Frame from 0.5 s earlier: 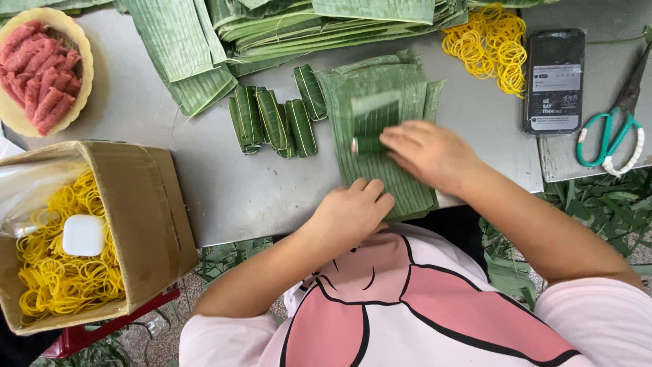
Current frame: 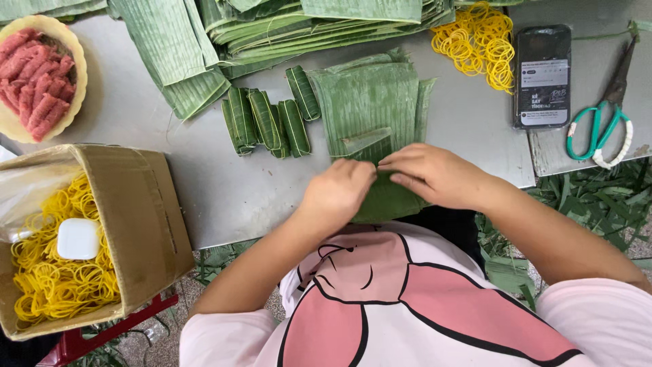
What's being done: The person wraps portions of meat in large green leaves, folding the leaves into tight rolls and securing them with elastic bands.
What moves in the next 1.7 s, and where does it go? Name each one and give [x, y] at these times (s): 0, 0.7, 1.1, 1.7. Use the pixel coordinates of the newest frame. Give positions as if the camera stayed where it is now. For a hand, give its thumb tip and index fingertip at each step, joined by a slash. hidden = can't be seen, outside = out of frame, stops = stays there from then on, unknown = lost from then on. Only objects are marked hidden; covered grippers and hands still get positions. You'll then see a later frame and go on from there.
banana leaf wrapping sheet: [371, 122] [370, 121] [368, 118] [368, 100]
left hand: [365, 185]/[367, 172] [369, 168]/[365, 153] [367, 169]/[365, 151] [355, 131]/[358, 103]
right hand: [393, 183]/[383, 168] [384, 172]/[381, 152] [386, 163]/[380, 145] [391, 130]/[378, 110]

